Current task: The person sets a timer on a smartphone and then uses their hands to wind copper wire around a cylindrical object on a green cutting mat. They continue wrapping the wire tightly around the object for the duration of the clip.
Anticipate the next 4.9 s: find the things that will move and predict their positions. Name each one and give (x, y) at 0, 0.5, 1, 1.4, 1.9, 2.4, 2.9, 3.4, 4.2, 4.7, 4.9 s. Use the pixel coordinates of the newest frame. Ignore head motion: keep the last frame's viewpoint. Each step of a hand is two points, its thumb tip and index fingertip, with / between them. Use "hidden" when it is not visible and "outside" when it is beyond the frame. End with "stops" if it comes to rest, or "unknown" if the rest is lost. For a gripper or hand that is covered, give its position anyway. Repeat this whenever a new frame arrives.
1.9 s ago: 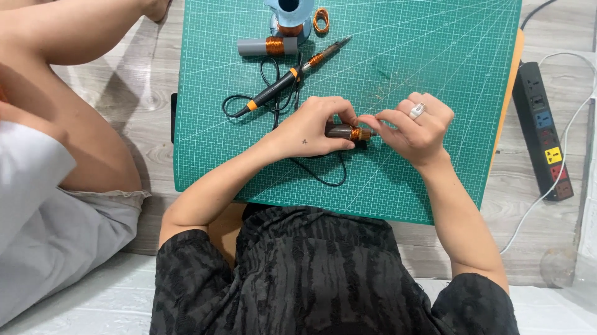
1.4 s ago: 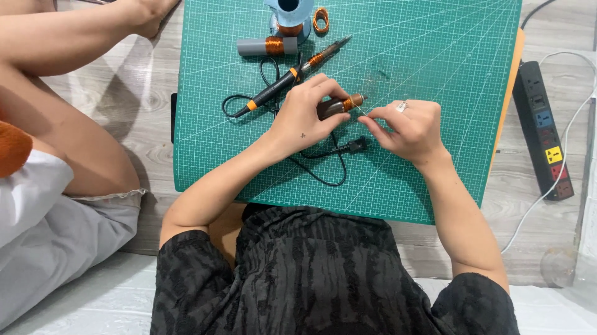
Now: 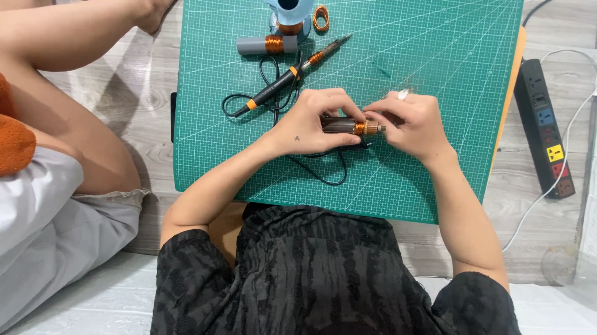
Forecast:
dark cylindrical tool with copper coil: (347, 127) (347, 136) (341, 124) (336, 95) (335, 88) (339, 93) (339, 91) (349, 130) (346, 122) (330, 84) (335, 88)
thin loose copper wire: (401, 87) (417, 85) (418, 88) hidden hidden hidden hidden hidden hidden hidden hidden
left hand: (360, 138)/(365, 119) (353, 151)/(358, 120) (350, 136)/(351, 118) (350, 98)/(348, 81) (346, 92)/(333, 34) (343, 90)/(348, 69) (345, 90)/(345, 81) (350, 132)/(360, 123) (348, 131)/(352, 117) (340, 88)/(341, 67) (344, 94)/(347, 75)
right hand: (368, 107)/(370, 112) (364, 107)/(370, 110) (364, 110)/(371, 112) (378, 99)/(361, 102) (370, 107)/(360, 86) (368, 106)/(365, 82) (361, 114)/(360, 122) (364, 110)/(369, 115) (369, 97)/(373, 98) (372, 105)/(351, 101) (374, 102)/(354, 104)

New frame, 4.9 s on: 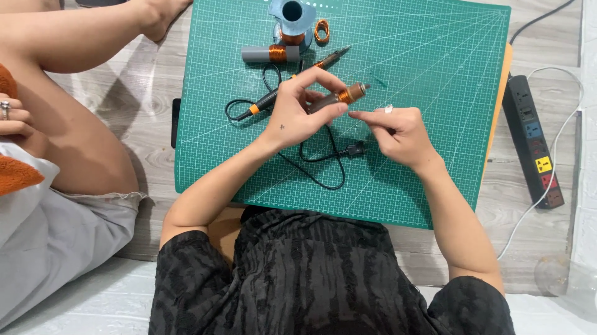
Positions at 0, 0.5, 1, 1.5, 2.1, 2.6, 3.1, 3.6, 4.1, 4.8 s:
dark cylindrical tool with copper coil: (335, 99) (348, 147) (339, 122) (337, 110) (337, 104) (335, 102) (347, 133) (347, 138) (345, 142) (339, 115)
left hand: (344, 105)/(346, 87) (349, 157)/(360, 125) (344, 128)/(346, 118) (347, 116)/(349, 101) (347, 107)/(352, 92) (346, 105)/(352, 89) (355, 140)/(362, 126) (354, 147)/(361, 132) (347, 154)/(355, 129) (346, 121)/(347, 108)
right hand: (371, 113)/(352, 114) (366, 123)/(366, 119) (363, 116)/(368, 120) (369, 116)/(358, 121) (365, 123)/(354, 124) (365, 121)/(352, 121) (377, 129)/(358, 125) (367, 120)/(354, 107) (357, 122)/(366, 127) (363, 118)/(364, 121)

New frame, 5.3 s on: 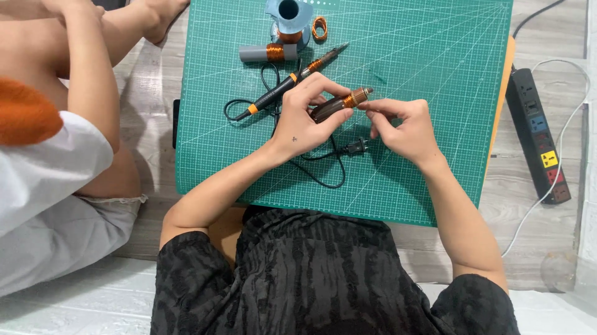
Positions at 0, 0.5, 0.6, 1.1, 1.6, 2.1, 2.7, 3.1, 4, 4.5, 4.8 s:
dark cylindrical tool with copper coil: (338, 103) (326, 88) (327, 88) (327, 89) (334, 103) (338, 113) (330, 94) (342, 111) (343, 113) (340, 109) (340, 108)
left hand: (348, 106)/(351, 88) (334, 95)/(334, 78) (334, 95)/(335, 79) (334, 96)/(335, 81) (341, 108)/(345, 97) (343, 118)/(348, 109) (339, 103)/(340, 85) (349, 117)/(355, 106) (352, 119)/(357, 108) (349, 112)/(355, 101) (349, 111)/(355, 102)
right hand: (373, 111)/(360, 110) (373, 114)/(365, 105) (372, 112)/(366, 108) (369, 115)/(365, 114) (371, 109)/(356, 102) (364, 115)/(360, 101) (365, 116)/(365, 112) (363, 109)/(367, 108) (364, 124)/(357, 130) (377, 111)/(376, 121) (380, 110)/(380, 117)

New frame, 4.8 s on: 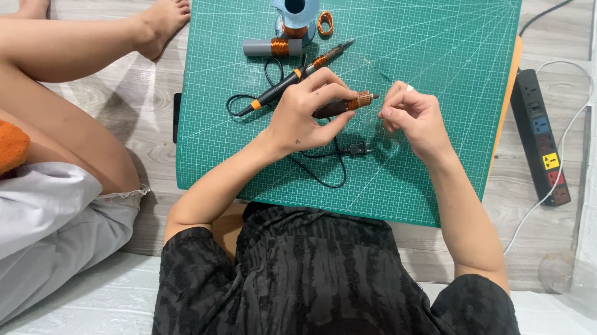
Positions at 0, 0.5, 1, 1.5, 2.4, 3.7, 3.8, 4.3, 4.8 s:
dark cylindrical tool with copper coil: (342, 105) (342, 106) (342, 110) (332, 104) (312, 79) (331, 105) stops
thin loose copper wire: (386, 136) (382, 137) (377, 132) (380, 119) (387, 97) hidden hidden hidden (363, 136)
left hand: (351, 108)/(357, 99) (350, 108)/(356, 98) (346, 119)/(352, 104) (338, 113)/(342, 98) (320, 84)/(318, 72) (336, 113)/(337, 102) stops
right hand: (381, 108)/(381, 115) (374, 109)/(369, 119) (375, 119)/(381, 111) (432, 68)/(425, 87) (424, 75)/(436, 70) (350, 114)/(358, 118) (352, 112)/(358, 112) (357, 109)/(365, 100) (355, 128)/(352, 116)

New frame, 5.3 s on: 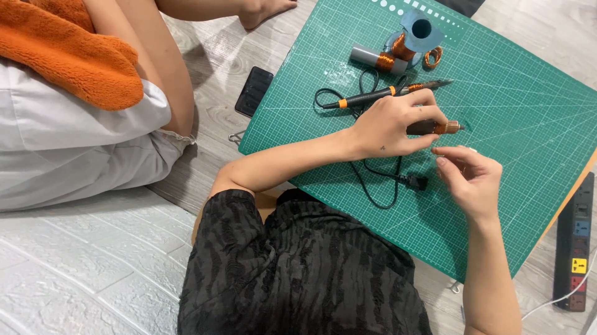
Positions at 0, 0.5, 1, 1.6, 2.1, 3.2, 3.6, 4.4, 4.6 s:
dark cylindrical tool with copper coil: (432, 128) (432, 131) (432, 130) (437, 142) (422, 95) (354, 12) outside outside outside
left hand: (431, 136)/(442, 124) (434, 140)/(444, 128) (436, 141)/(446, 129) (442, 152)/(446, 142) (426, 84)/(432, 96) outside outside outside outside
right hand: (438, 161)/(437, 151) (440, 166)/(434, 159) (440, 165)/(433, 156) (447, 158)/(445, 152) (450, 155)/(451, 149) (508, 148)/(507, 144) (566, 160)/(567, 159) outside outside

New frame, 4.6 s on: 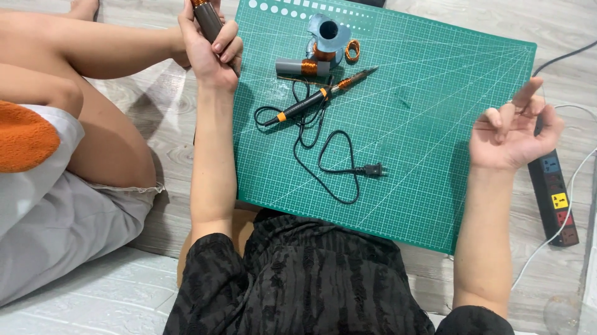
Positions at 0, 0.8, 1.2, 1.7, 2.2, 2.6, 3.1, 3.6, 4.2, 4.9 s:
dark cylindrical tool with copper coil: (207, 19) (229, 25) (206, 25) (191, 25) (189, 23) (187, 19) (296, 53) (369, 132) (373, 134) (369, 131)
left hand: (185, 4)/(213, 7) (209, 9)/(233, 5) (191, 14)/(207, 4) (171, 16)/(194, 1) (167, 15)/(204, 15) (165, 12)/(199, 1) (288, 31)/(315, 40) (374, 128)/(378, 131) (377, 132)/(382, 133) (372, 128)/(378, 127)
right hand: (552, 108)/(542, 115) (475, 100)/(467, 104) (553, 109)/(570, 88) (462, 118)/(465, 115) (554, 95)/(543, 99) (561, 95)/(551, 99) (537, 100)/(565, 82) (394, 135)/(409, 99) (379, 145)/(389, 121) (384, 140)/(385, 137)

